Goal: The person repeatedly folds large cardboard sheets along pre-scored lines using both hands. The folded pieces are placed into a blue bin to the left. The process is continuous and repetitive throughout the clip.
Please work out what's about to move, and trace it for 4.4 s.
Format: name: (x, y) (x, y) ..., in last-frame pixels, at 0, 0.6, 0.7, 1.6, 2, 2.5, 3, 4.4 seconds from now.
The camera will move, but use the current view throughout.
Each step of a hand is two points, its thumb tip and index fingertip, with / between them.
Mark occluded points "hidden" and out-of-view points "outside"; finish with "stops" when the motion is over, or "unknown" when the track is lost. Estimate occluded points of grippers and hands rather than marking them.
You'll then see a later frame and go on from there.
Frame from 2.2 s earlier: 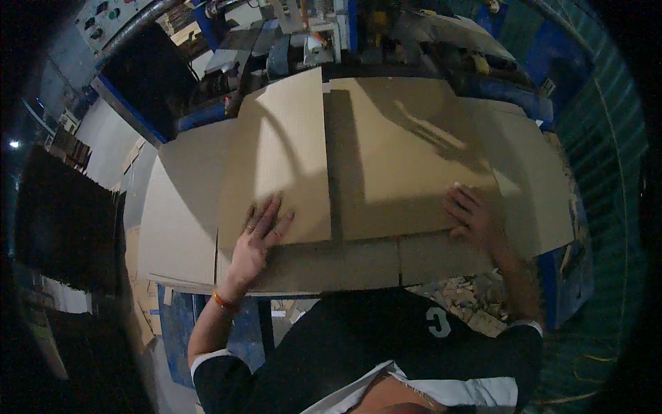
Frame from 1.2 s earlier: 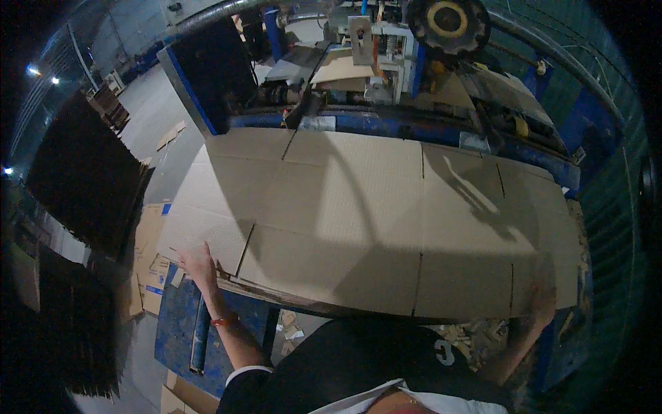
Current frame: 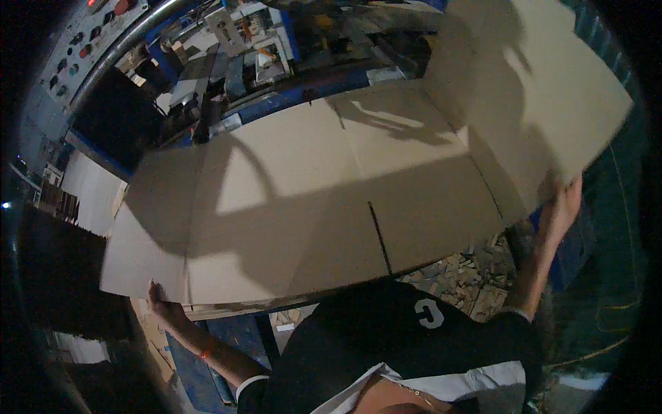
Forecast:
scored cardboard sheet: (346, 181) (324, 187) (323, 172) (335, 46) hidden hidden hidden hidden
scored cardboard sheet: hidden (174, 233) (174, 233) (174, 233) (341, 170) (332, 186) (333, 196) hidden
scored cardboard sheet: hidden hidden hidden hidden hidden hidden (173, 241) (337, 175)
left hand: (154, 289)/(155, 279) (250, 276)/(260, 249) (246, 267)/(252, 238) (156, 268)/(135, 270) (147, 271)/(129, 281) (136, 281)/(130, 269) (270, 283)/(281, 264) (164, 273)/(145, 283)
right hand: (557, 181)/(564, 162) (429, 242)/(417, 231) (422, 230)/(410, 207) (501, 182)/(519, 171) (496, 183)/(516, 179) (546, 180)/(556, 165) (436, 253)/(423, 247) (501, 187)/(519, 175)

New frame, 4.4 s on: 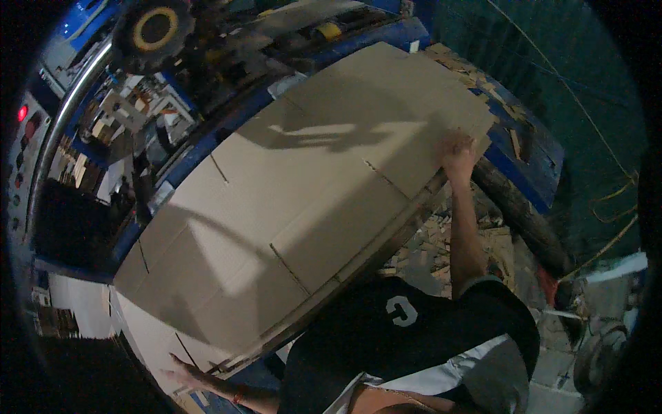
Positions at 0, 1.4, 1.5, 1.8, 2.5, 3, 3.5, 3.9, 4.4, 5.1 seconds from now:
scored cardboard sheet: (274, 202) (258, 227) (258, 224) (275, 210) (274, 213) (255, 196) (253, 201) (221, 151) (227, 72) hidden
scored cardboard sheet: hidden (151, 316) (151, 316) (151, 316) (151, 316) (151, 316) (151, 316) (151, 316) (284, 200) (273, 218)
left hand: (169, 352)/(158, 367) (224, 346)/(215, 322) (217, 345)/(207, 321) (151, 266)/(161, 266) (193, 264)/(170, 254) (220, 310)/(201, 287) (204, 321)/(197, 300) (169, 236)/(156, 220) (168, 354)/(155, 364) (167, 375)/(162, 365)
right hand: (442, 142)/(455, 123) (391, 187)/(378, 172) (391, 165)/(382, 149) (373, 99)/(374, 103) (383, 122)/(383, 94) (397, 207)/(379, 172) (398, 203)/(380, 169) (322, 126)/(316, 106) (443, 148)/(455, 132) (485, 123)/(489, 105)

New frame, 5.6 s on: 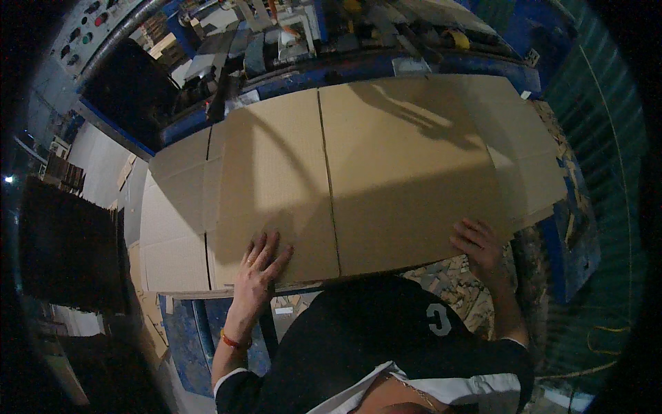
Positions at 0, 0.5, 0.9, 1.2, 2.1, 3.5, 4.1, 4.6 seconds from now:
scored cardboard sheet: (352, 181) (336, 109) (338, 51) (338, 51) hidden hidden hidden hidden
scored cardboard sheet: (181, 212) (181, 212) (181, 212) (361, 163) (363, 176) (332, 88) hidden hidden
scored cardboard sheet: hidden hidden hidden hidden hidden (346, 181) (366, 164) (364, 159)
left hand: (272, 268)/(289, 245) (256, 177)/(258, 150) (216, 151)/(194, 127) (180, 250)/(157, 253) (157, 269)/(156, 259) (247, 145)/(242, 120) (182, 247)/(158, 248) (139, 269)/(134, 265)
right hand: (459, 248)/(454, 241) (430, 156)/(429, 131) (439, 133)/(449, 114) (518, 194)/(537, 192) (554, 199)/(567, 186) (416, 127)/(413, 106) (513, 197)/(533, 189) (550, 176)/(555, 174)

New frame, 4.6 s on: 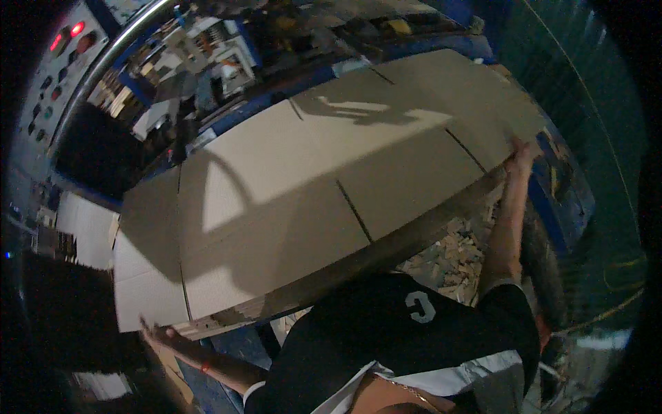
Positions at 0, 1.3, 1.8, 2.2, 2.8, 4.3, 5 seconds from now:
scored cardboard sheet: (321, 171) (279, 120) (279, 62) hidden hidden hidden hidden
scored cardboard sheet: hidden (319, 203) (319, 203) (331, 167) (312, 200) (306, 37) hidden
scored cardboard sheet: hidden hidden hidden hidden (482, 120) (343, 159) (270, 191)
left hand: (144, 320)/(139, 317) (226, 199)/(216, 175) (170, 260)/(147, 260) (165, 309)/(151, 317) (190, 318)/(182, 307) (173, 281)/(155, 283) (157, 332)/(145, 325)
right hand: (519, 135)/(524, 132) (363, 145)/(352, 117) (447, 139)/(461, 121) (505, 149)/(516, 144) (484, 212)/(485, 197) (487, 157)/(507, 146) (523, 129)/(536, 114)

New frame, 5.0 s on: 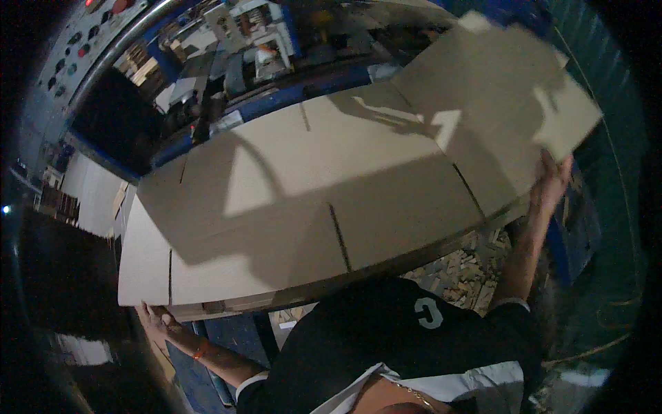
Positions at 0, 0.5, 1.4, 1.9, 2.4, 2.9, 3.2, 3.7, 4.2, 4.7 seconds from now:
scored cardboard sheet: (326, 181) (327, 206) (295, 92) (212, 67) hidden hidden hidden hidden hidden hidden
scored cardboard sheet: hidden (317, 194) (317, 194) (317, 194) (317, 194) (328, 199) (334, 198) (337, 186) (329, 180) (336, 184)
left hand: (153, 310)/(141, 300) (246, 295)/(246, 273) (242, 158)/(225, 133) (202, 283)/(177, 295) (178, 278)/(158, 293) (189, 299)/(185, 289) (242, 293)/(245, 274) (199, 243)/(194, 226) (205, 191)/(206, 194) (207, 191)/(204, 191)
right hand: (545, 158)/(559, 145) (436, 259)/(423, 253) (387, 127)/(387, 100) (431, 177)/(433, 148) (461, 148)/(465, 125) (493, 237)/(499, 219) (438, 258)/(426, 251) (465, 148)/(463, 146) (458, 123)/(462, 133) (455, 123)/(458, 131)

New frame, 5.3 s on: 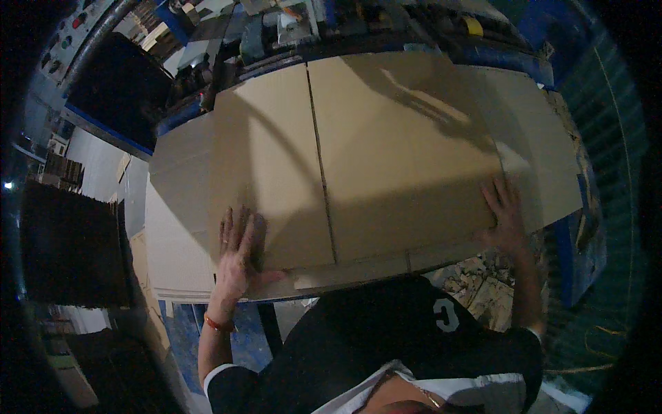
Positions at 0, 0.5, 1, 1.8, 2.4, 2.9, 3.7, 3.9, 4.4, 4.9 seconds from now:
scored cardboard sheet: (352, 160) (339, 96) (356, 27) hidden hidden hidden hidden hidden hidden hidden
scored cardboard sheet: (181, 207) (181, 207) (181, 207) (387, 172) (370, 222) (357, 193) (465, 38) (465, 38) hidden hidden
scored cardboard sheet: hidden hidden hidden hidden hidden (177, 224) (177, 224) (380, 157) (385, 163) (362, 183)
left hand: (278, 266)/(253, 217) (251, 172)/(232, 140) (192, 204)/(167, 199) (124, 262)/(120, 265) (176, 278)/(166, 264) (273, 262)/(282, 235) (164, 239)/(137, 238) (175, 264)/(155, 266) (136, 287)/(128, 285) (251, 278)/(254, 259)
right hand: (480, 223)/(485, 183) (455, 142)/(455, 115) (516, 172)/(541, 166) (563, 169)/(574, 170) (546, 220)/(553, 202) (462, 234)/(454, 214) (529, 174)/(551, 171) (529, 188)/(550, 188) (569, 174)/(573, 168) (472, 251)/(469, 243)

